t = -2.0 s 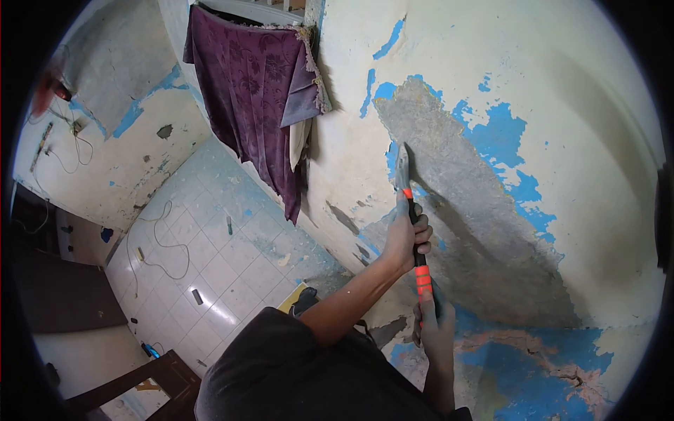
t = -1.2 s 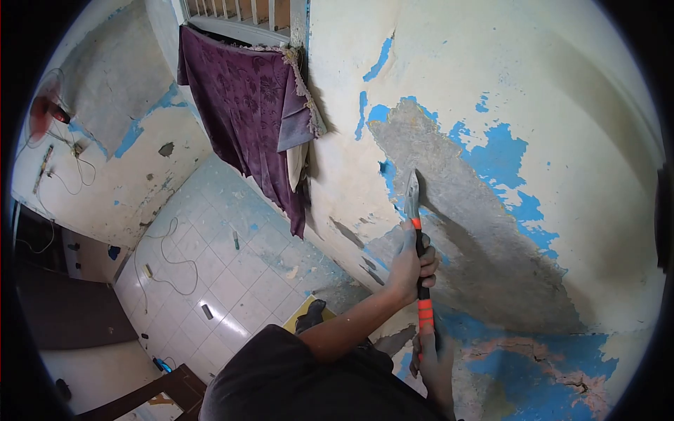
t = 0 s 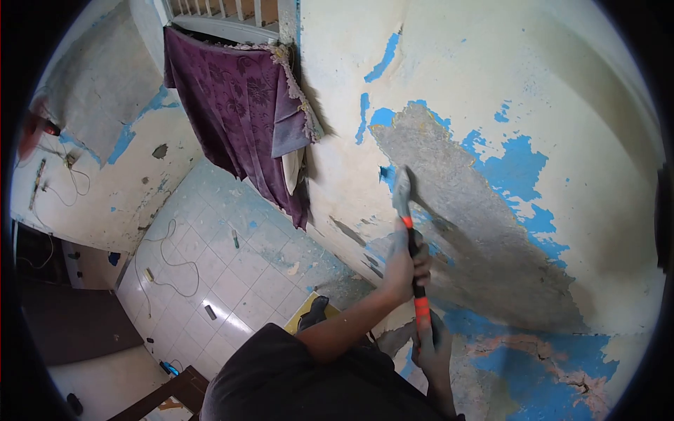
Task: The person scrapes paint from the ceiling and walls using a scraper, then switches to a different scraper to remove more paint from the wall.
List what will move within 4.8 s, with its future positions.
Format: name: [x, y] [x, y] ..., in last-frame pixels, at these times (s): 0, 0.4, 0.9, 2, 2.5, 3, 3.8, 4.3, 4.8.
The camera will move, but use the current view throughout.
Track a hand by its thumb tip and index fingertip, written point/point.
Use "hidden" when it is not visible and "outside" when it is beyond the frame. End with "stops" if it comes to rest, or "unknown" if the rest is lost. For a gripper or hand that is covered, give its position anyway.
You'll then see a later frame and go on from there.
orange and black paint scraper: [413, 249] [408, 246] [422, 265] [414, 255] [411, 255] [404, 252] [406, 252] [405, 250] [400, 240]
left hand: [396, 219]/[417, 246] [391, 217]/[412, 241] [411, 241]/[427, 265] [401, 235]/[416, 255] [398, 234]/[412, 257] [392, 229]/[407, 251] [393, 228]/[410, 252] [393, 227]/[408, 253] [389, 222]/[406, 248]
right hand: [425, 323]/[418, 317] [421, 317]/[415, 316] [422, 332]/[416, 326] [427, 307]/[418, 306] [419, 311]/[411, 306] [410, 311]/[403, 304] [411, 316]/[405, 308] [413, 310]/[404, 307] [412, 310]/[402, 311]

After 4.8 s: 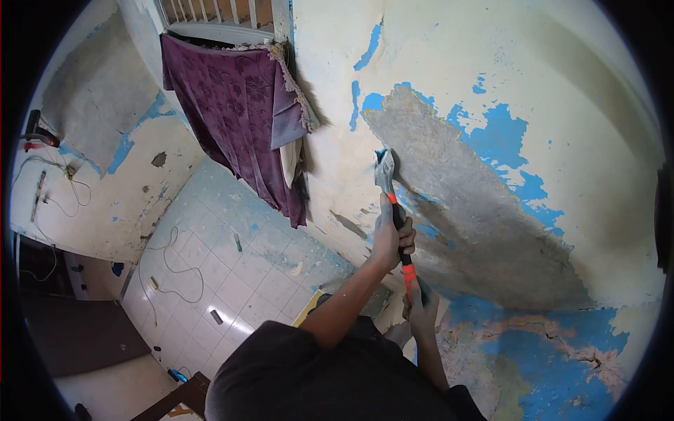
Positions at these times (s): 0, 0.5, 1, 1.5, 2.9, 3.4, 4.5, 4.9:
orange and black paint scraper: [398, 221] [403, 223] [403, 225] [407, 242] [413, 244] [405, 230] [377, 237] [373, 212]
left hand: [386, 202]/[404, 227] [388, 197]/[406, 225] [387, 198]/[407, 223] [397, 218]/[411, 243] [403, 224]/[416, 246] [390, 212]/[408, 231] [377, 224]/[381, 241] [376, 198]/[380, 212]
right hand: [415, 290]/[405, 293] [418, 286]/[408, 293] [419, 287]/[409, 298] [413, 302]/[406, 313] [424, 290]/[414, 295] [426, 282]/[417, 288] [368, 270]/[367, 268] [365, 239]/[367, 232]

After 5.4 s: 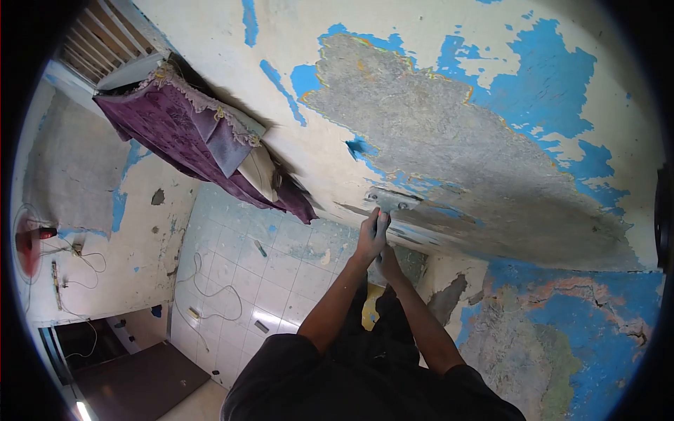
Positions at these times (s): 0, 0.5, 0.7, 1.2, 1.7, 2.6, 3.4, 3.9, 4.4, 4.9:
orange and black paint scraper: [382, 222] [383, 230] [386, 224] [382, 231] [387, 226] [386, 239] [415, 246] [416, 244] [429, 249] [417, 245]
left hand: [385, 213]/[386, 220] [385, 222]/[387, 230] [389, 216]/[390, 221] [386, 223]/[387, 231] [390, 219]/[391, 226] [389, 229]/[390, 240] [406, 238]/[416, 255] [403, 234]/[418, 251] [416, 239]/[430, 257] [403, 235]/[417, 254]
right hand: [376, 247]/[376, 228] [375, 261]/[373, 244] [379, 249]/[377, 229] [374, 260]/[375, 241] [378, 253]/[376, 235] [375, 265]/[378, 254] [414, 286]/[416, 289] [424, 290]/[429, 291] [436, 291]/[441, 291] [424, 296]/[429, 299]

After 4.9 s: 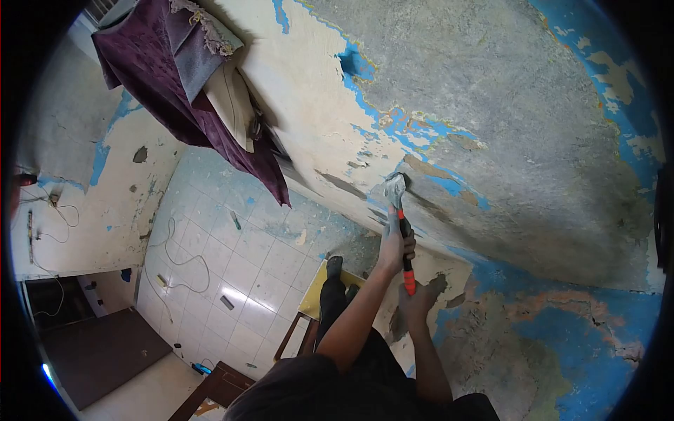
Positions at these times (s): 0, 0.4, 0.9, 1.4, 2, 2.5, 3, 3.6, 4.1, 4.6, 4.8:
orange and black paint scraper: [403, 226] [411, 227] [412, 233] [403, 223] [400, 211] [404, 221] [406, 225] [402, 223] [400, 223] [402, 221] [405, 229]
right hand: [404, 288]/[409, 293] [420, 290]/[424, 293] [405, 290]/[412, 292] [398, 273]/[401, 277] [398, 262]/[400, 266] [398, 264]/[398, 267] [396, 274]/[396, 277] [389, 268]/[390, 271] [383, 267]/[384, 271] [395, 266]/[397, 273] [396, 271]/[398, 276]

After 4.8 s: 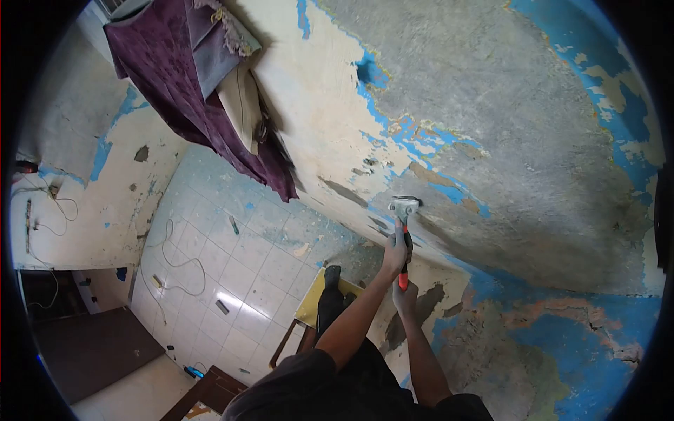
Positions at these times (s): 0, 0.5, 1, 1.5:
orange and black paint scraper: [405, 237] [393, 216] [396, 224] [393, 235]
left hand: [395, 219]/[404, 244] [378, 201]/[396, 225] [383, 211]/[398, 233] [387, 217]/[393, 239]
right hand: [396, 278]/[397, 283] [395, 260]/[398, 264] [394, 266]/[397, 272] [384, 275]/[387, 279]

